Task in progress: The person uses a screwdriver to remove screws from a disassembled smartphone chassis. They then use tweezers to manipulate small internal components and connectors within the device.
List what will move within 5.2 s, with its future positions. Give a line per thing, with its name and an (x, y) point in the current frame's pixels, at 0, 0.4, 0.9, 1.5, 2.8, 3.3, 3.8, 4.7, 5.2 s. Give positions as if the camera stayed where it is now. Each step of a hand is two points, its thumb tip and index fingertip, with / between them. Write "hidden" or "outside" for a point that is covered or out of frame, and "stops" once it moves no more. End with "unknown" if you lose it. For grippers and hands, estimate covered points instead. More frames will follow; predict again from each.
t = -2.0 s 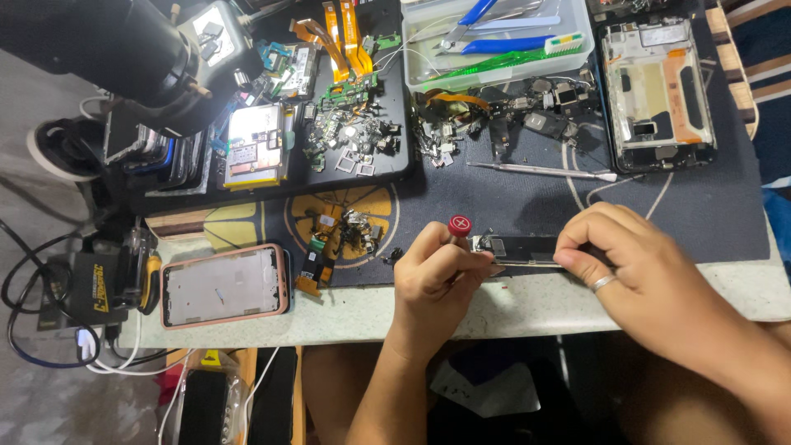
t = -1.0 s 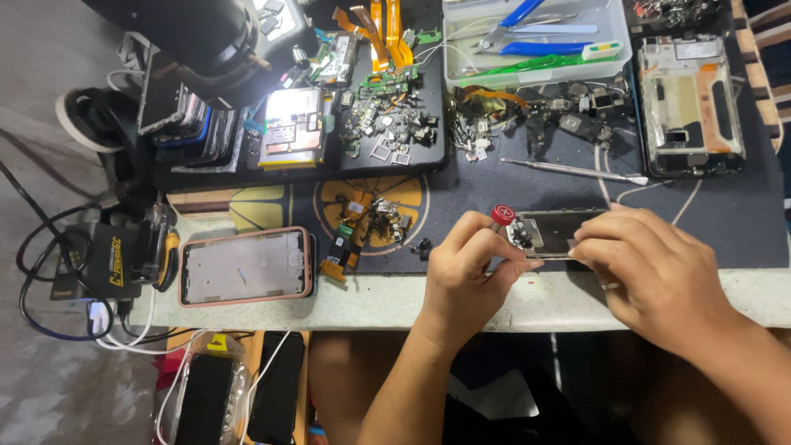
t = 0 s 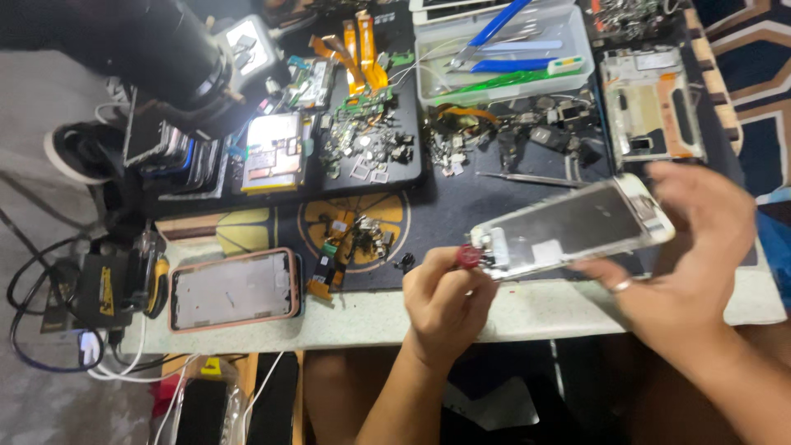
red-capped precision screwdriver: (468, 258) (538, 267) (525, 129) (517, 141) (563, 131) (567, 137) (530, 136) (294, 102) (323, 185)
white-framed phone screen assembly: (571, 229) (582, 182) (591, 203) (594, 207) (597, 219) (603, 233) (594, 224) (581, 226) (578, 241)
left hand: (489, 265)/(477, 276) (568, 295)/(545, 283) (555, 154)/(560, 123) (558, 165)/(557, 141) (586, 176)/(598, 143) (581, 185)/(582, 172) (574, 161)/(555, 160) (359, 115)/(335, 110) (341, 212)/(339, 208)
right hand: (572, 265)/(639, 195) (619, 194)/(605, 163) (630, 185)/(611, 158) (627, 183)/(603, 164) (610, 211)/(599, 173) (606, 218)/(590, 188) (620, 193)/(592, 175) (601, 196)/(582, 186) (604, 207)/(576, 188)

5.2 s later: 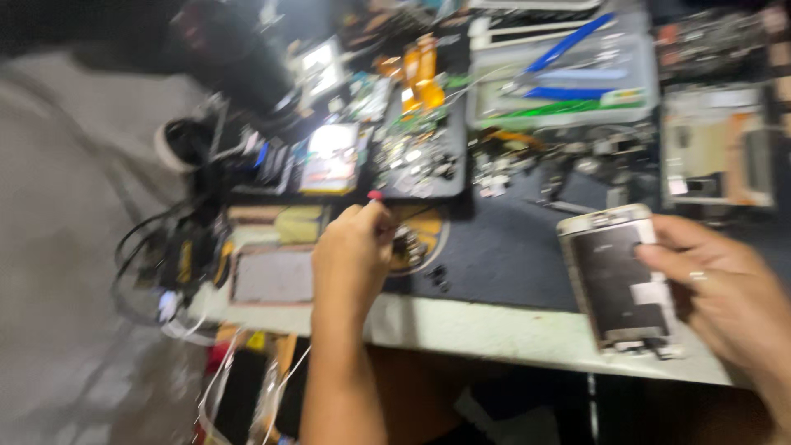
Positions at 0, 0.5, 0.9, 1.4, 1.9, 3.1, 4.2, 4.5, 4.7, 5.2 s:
red-capped precision screwdriver: (376, 200) (573, 198) (581, 197) (578, 194) (578, 198) (575, 187) (594, 196) (595, 204) (569, 191) (526, 153)
white-framed phone screen assembly: (618, 282) (642, 287) (641, 283) (631, 283) (633, 281) (621, 286) (626, 303) (625, 305) (625, 302) (628, 308)
left hand: (389, 225)/(387, 222) (599, 221)/(592, 223) (590, 223)/(598, 230) (588, 221)/(596, 228) (584, 237)/(593, 234) (595, 234)/(590, 222) (575, 226)/(594, 215) (577, 227)/(591, 213) (562, 211)/(581, 200) (549, 184)/(558, 173)
right hand: (648, 251)/(622, 229) (659, 259)/(634, 238) (662, 263)/(640, 241) (660, 261)/(637, 240) (659, 262)/(636, 241) (647, 266)/(619, 256) (650, 266)/(625, 251) (644, 267)/(621, 243) (651, 275)/(619, 256) (652, 274)/(630, 255)

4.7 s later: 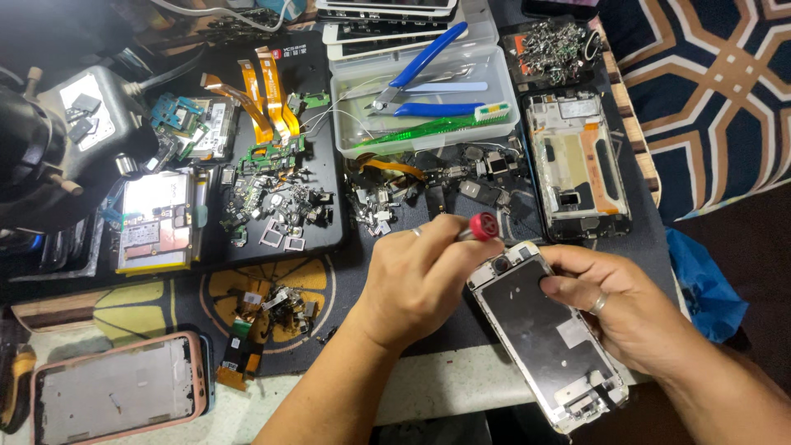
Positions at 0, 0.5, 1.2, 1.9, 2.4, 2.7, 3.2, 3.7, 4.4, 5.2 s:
red-capped precision screwdriver: (477, 230) (423, 188) (181, 158) (182, 176) (179, 181) (190, 174) (197, 174) (218, 183) (213, 170) (214, 176)
white-framed phone screen assembly: (545, 334) (536, 317) (544, 291) (540, 296) (539, 295) (538, 297) (533, 301) (532, 303) (530, 303) (520, 316)
left hand: (473, 252)/(493, 242) (453, 223)/(460, 207) (232, 172)/(228, 180) (224, 195)/(226, 202) (222, 201)/(222, 208) (233, 198)/(234, 205) (237, 190)/(238, 198) (253, 208)/(249, 213) (263, 194)/(250, 199) (266, 197)/(252, 205)
right hand: (554, 287)/(522, 270) (552, 281)/(528, 261) (549, 264)/(529, 244) (543, 267)/(526, 250) (542, 266)/(524, 250) (542, 269)/(524, 252) (538, 271)/(519, 254) (537, 272)/(519, 258) (536, 272)/(517, 257) (529, 283)/(513, 264)

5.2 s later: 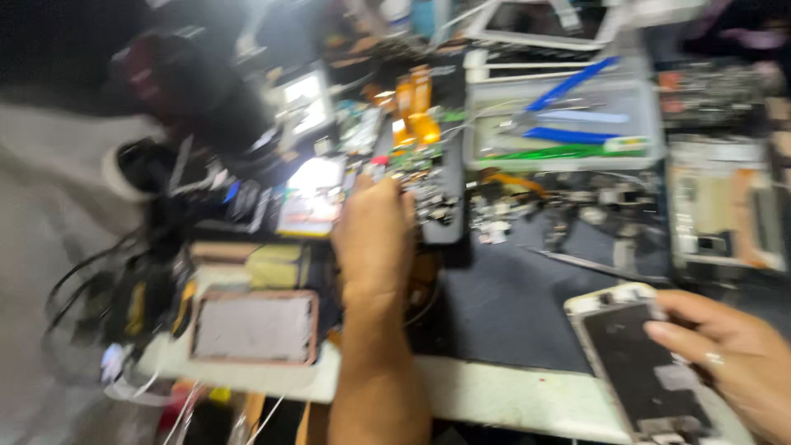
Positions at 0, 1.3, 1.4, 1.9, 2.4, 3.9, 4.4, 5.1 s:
red-capped precision screwdriver: (378, 168) (393, 165) (383, 161) (420, 172) (579, 230) (600, 241) (570, 216) (579, 229)
white-framed phone screen assembly: (637, 365) (657, 358) (657, 358) (641, 360) (663, 356) (673, 334) (672, 295) (695, 309)
left hand: (413, 192)/(400, 196) (421, 190)/(417, 190) (416, 187)/(411, 187) (444, 211)/(450, 198) (613, 281)/(609, 267) (619, 269)/(630, 276) (591, 235)/(604, 242) (610, 250)/(611, 258)
right hand: (656, 331)/(637, 308) (672, 325)/(650, 302) (675, 327)/(654, 305) (660, 321)/(640, 302) (682, 321)/(655, 304) (706, 308)/(687, 277) (717, 300)/(692, 268) (735, 291)/(692, 265)

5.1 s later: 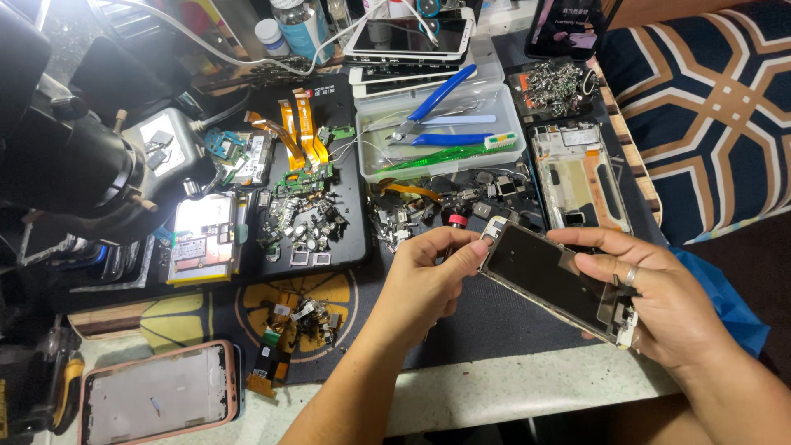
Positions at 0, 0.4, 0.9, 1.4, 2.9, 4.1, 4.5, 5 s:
red-capped precision screwdriver: (455, 229) (456, 229) (456, 229) (442, 232) (429, 256) (481, 295) (438, 247) (466, 299)
white-framed phone screen assembly: (556, 281) (559, 282) (559, 282) (538, 289) (515, 298) (518, 304) (513, 301) (526, 289)
left hand: (481, 244)/(486, 249) (483, 243)/(488, 251) (484, 244)/(490, 252) (465, 288)/(457, 274) (440, 269)/(402, 225) (489, 297)/(483, 268) (450, 249)/(419, 202) (492, 298)/(455, 291)
right hand: (582, 258)/(551, 242) (586, 255)/(560, 244) (589, 254)/(569, 249) (564, 295)/(550, 266) (543, 311)/(524, 281) (538, 322)/(518, 294) (542, 317)/(519, 294) (544, 289)/(528, 265)

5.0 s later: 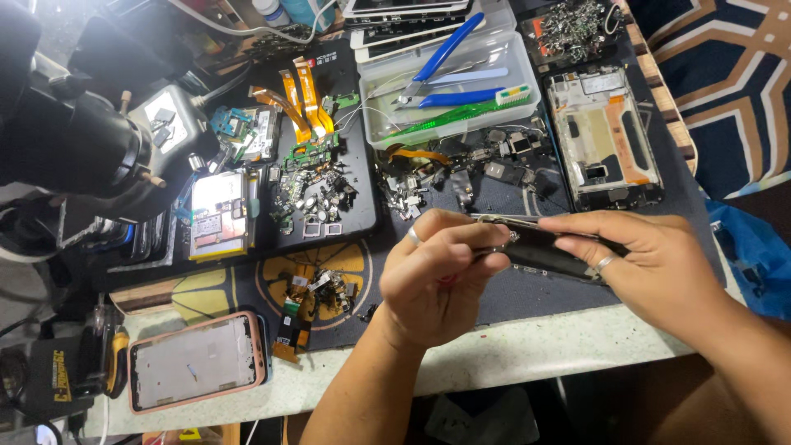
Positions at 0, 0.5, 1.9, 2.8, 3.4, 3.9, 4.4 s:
red-capped precision screwdriver: (476, 257) (486, 252) (439, 202) (432, 213) (430, 198) (439, 199) (435, 188)
white-framed phone screen assembly: (548, 248) (550, 250) (545, 251) (564, 236) (565, 242) stops
left hand: (505, 256)/(462, 248) (518, 248)/(483, 257) (459, 200)/(416, 168) (455, 206)/(404, 209) (437, 194)/(391, 186) (440, 188)/(399, 177) (428, 179)/(394, 163)
right hand: (567, 248)/(549, 223) (565, 249)/(548, 223) (573, 235)/(556, 216) (606, 214)/(588, 197) (606, 218)/(588, 200) (601, 219)/(582, 204) (605, 221)/(577, 204)

